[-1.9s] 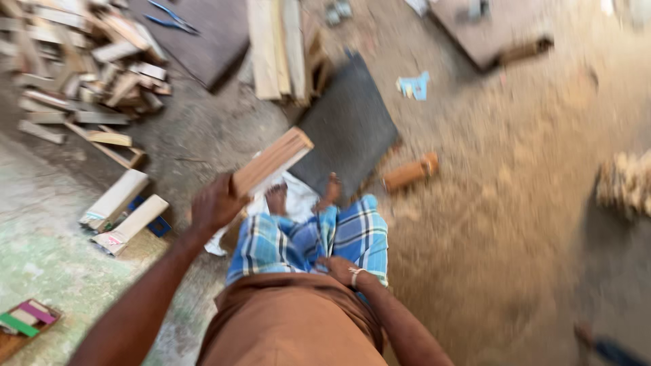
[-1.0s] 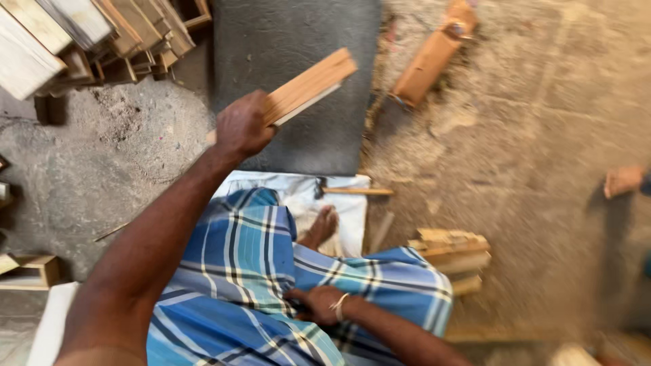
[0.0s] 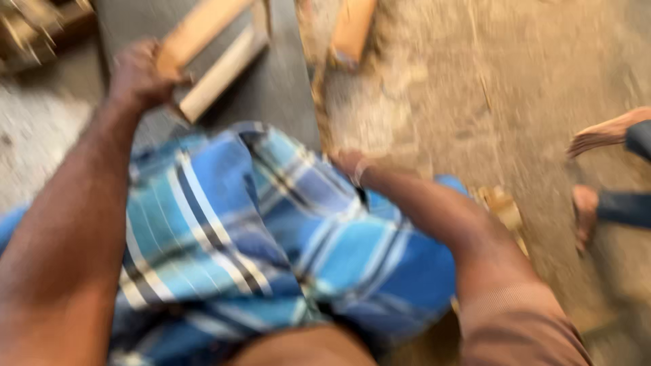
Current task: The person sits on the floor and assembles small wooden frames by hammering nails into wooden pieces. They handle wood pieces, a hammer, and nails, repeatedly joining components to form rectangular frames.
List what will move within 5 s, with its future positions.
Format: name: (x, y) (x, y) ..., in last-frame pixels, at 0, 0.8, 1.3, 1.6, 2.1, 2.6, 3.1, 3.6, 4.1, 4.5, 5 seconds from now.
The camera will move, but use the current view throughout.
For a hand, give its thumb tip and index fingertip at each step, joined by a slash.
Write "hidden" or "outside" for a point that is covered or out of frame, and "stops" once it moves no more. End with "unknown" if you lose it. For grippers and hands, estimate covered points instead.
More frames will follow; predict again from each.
wooden frame with orange-brown side: (214, 46) (204, 91) (208, 74) (208, 74) (181, 61) (172, 68) (161, 68) (141, 66) (221, 130) (223, 136) (239, 132)
hammer with wooden handle: (319, 86) (330, 114) (361, 21) (348, 54) (321, 119) (270, 131) (257, 128) (267, 134) (315, 162) (291, 176) (277, 185)
left hand: (197, 82)/(164, 44) (208, 83)/(178, 71) (272, 146)/(240, 124) (276, 168)/(259, 149) (210, 83)/(153, 65) (130, 73)/(139, 91) (163, 85)/(147, 74) (139, 79)/(142, 83) (143, 145)/(183, 149) (119, 150)/(162, 152) (176, 135)/(173, 146)
right hand: (332, 162)/(330, 155) (333, 118)/(333, 100) (345, 21)/(344, 28) unknown

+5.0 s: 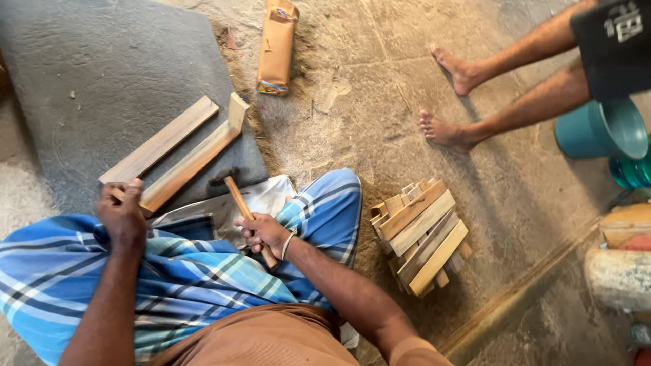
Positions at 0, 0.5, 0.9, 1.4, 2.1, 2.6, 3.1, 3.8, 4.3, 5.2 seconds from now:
wooden frame with orange-brown side: (193, 163) (178, 159) (178, 156) (182, 159) (177, 164) (128, 186) (152, 167) stops
hammer with wooden handle: (242, 206) (243, 199) (243, 196) (242, 193) (254, 215) (240, 221) (242, 211) (298, 126) (303, 147) (249, 123)
pale wooden slat: (160, 142) (160, 142) (160, 142) (160, 142) (160, 142) (169, 148) (61, 149) (151, 154) (144, 147) (132, 135)
left hand: (136, 180)/(135, 191) (112, 169)/(121, 186) (114, 164)/(121, 183) (94, 179)/(99, 167) (121, 198)/(95, 175) (188, 150)/(177, 122) (141, 113)/(145, 122) (190, 128)/(176, 147) unknown
right hand: (245, 220)/(241, 222) (249, 209)/(245, 216) (246, 209)/(243, 216) (245, 213)/(248, 218) (271, 205)/(276, 190) (230, 241)/(240, 202) (244, 231)/(246, 230) (294, 165)/(303, 157) (304, 190)/(299, 189) (267, 146)/(281, 142)

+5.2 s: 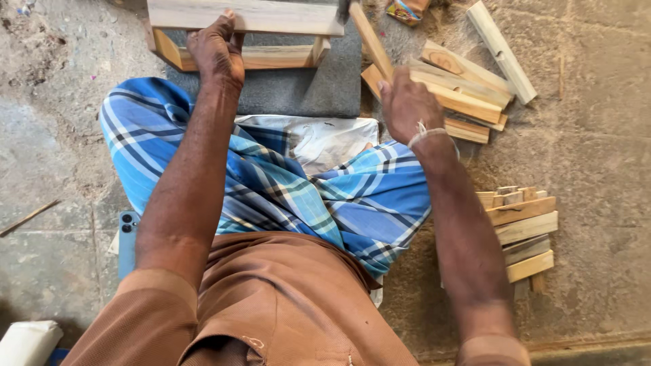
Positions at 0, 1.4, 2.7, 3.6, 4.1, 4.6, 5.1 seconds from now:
hammer with wooden handle: (371, 43) (344, 118) (328, 85) (368, 104) (367, 79) (344, 86) (340, 97)
pale wooden slat: (246, 14) outside (76, 294) stops
wooden frame with pale sides: hidden outside outside (310, 35) (298, 29) (293, 21) outside
left hand: (227, 22)/(201, 22) (65, 238)/(23, 248) outside (243, 39)/(250, 49) (246, 32)/(249, 39) (237, 28)/(243, 46) (229, 5)/(233, 22)
right hand: (382, 77)/(398, 78) (331, 136)/(331, 134) (325, 103)/(326, 109) (371, 146)/(373, 137) (367, 120)/(377, 122) (354, 123)/(365, 119) (351, 137)/(359, 134)

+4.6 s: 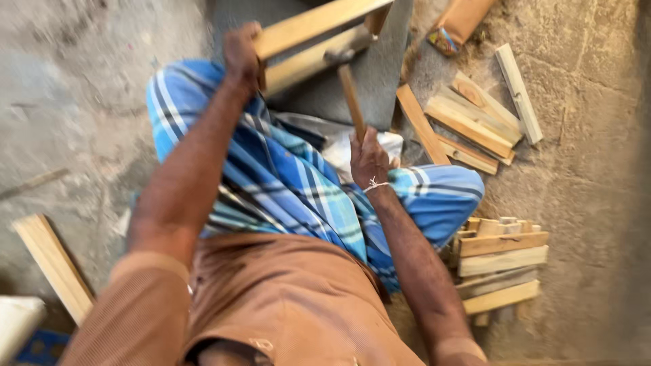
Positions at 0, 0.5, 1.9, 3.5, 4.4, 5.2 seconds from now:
hammer with wooden handle: (352, 102) (345, 111) (372, 164) (389, 167) (400, 118) (407, 146)
wooden frame with pale sides: (317, 36) (313, 10) (349, 92) (290, 80) stops
pale wooden slat: hidden (322, 64) (322, 64) (261, 57) (273, 82) (315, 51)
left hand: (261, 32)/(265, 50) (260, 11)/(261, 27) (288, 103)/(277, 82) (336, 81)/(330, 80) (304, 93)/(311, 76) (255, 20)/(253, 16)
right hand: (358, 138)/(368, 135) (352, 150)/(359, 148) (400, 92)/(408, 76) (382, 187)/(397, 167) (391, 159)/(402, 160) (395, 177)/(385, 186)

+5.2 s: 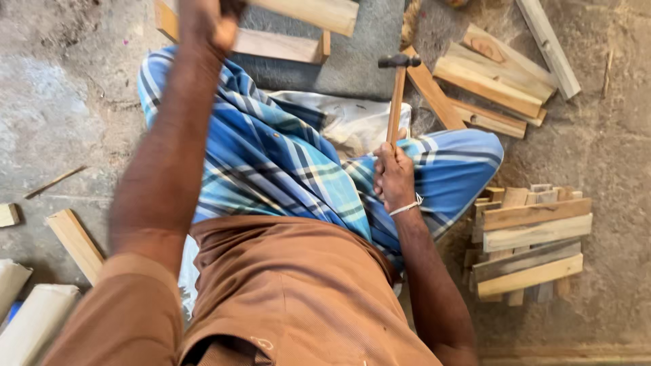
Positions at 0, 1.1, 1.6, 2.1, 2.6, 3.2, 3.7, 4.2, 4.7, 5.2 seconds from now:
hammer with wooden handle: (396, 110) (391, 68) (374, 106) (357, 130) stops
wooden frame with pale sides: (259, 44) (259, 44) (259, 44) (259, 44) (201, 10) (218, 27) (216, 15) (91, 31) hidden hidden
pale wooden slat: (290, 10) (251, 28) outside (4, 87) (65, 133) (116, 171) (116, 171) (116, 171) (116, 171) (79, 200)
orange-brown wooden slat: (433, 89) (433, 89) (433, 89) (433, 89) (433, 89) (433, 89) (428, 88) (458, 66) (315, 26) (226, 61)
left hand: outside (228, 21)/(232, 21) outside (52, 113)/outside (118, 120)/(62, 90) (286, 66)/(288, 39) (284, 51)/(286, 22) (178, 37)/(174, 10) (11, 59)/outside (117, 211)/(76, 198)
right hand: (385, 145)/(376, 156) (374, 117)/(384, 121) (369, 142)/(365, 153) (328, 91)/(353, 42) (323, 53)/(325, 18) (302, 63)/(313, 15) (444, 119)/(456, 105) (467, 106)/(485, 76) (364, 67)/(373, 36) (296, 108)/(292, 76)

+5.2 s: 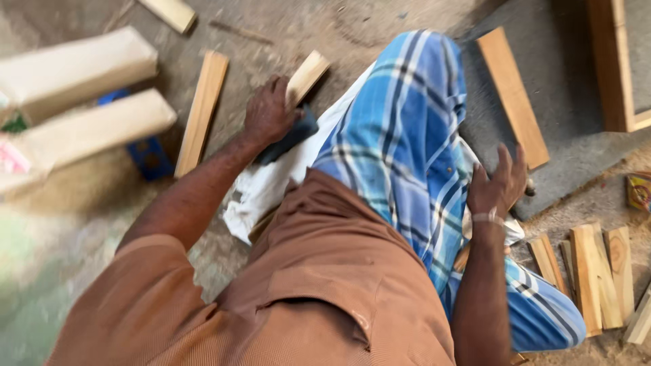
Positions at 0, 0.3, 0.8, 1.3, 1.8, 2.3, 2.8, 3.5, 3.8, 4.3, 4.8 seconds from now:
hammer with wooden handle: (493, 219) (502, 210) (496, 191) (485, 216) (482, 209) (489, 215) (490, 213) (471, 218) (474, 220) (569, 279) hidden
pale wooden slat: (298, 89) (253, 97) (213, 110) (209, 129) stops
blue smartphone: (289, 136) (289, 136) (289, 136) (263, 145) (274, 133) (243, 177) (238, 178) (238, 178) (238, 178) (238, 178) hidden
long paper packet with red label: (86, 134) (86, 134) (86, 134) (86, 134) (86, 134) (86, 134) (86, 134) (50, 121) (143, 119) (455, 115) (490, 257)
left hand: (295, 115)/(287, 84) (257, 111)/(257, 96) (223, 122)/(215, 109) (276, 143)/(268, 112) (281, 139)/(267, 113) (262, 188)/(259, 156) (76, 78)/(22, 52) (22, 116)/outside unknown
right hand: (476, 169)/(501, 149) (464, 224)/(490, 206) (486, 219)/(492, 203) (476, 245)/(484, 228) (465, 233)/(474, 219) (468, 242)/(479, 229) (470, 235)/(477, 225) (443, 236)/(456, 224) (446, 238)/(456, 225) (435, 219)/(551, 210) (471, 294)/(542, 275)

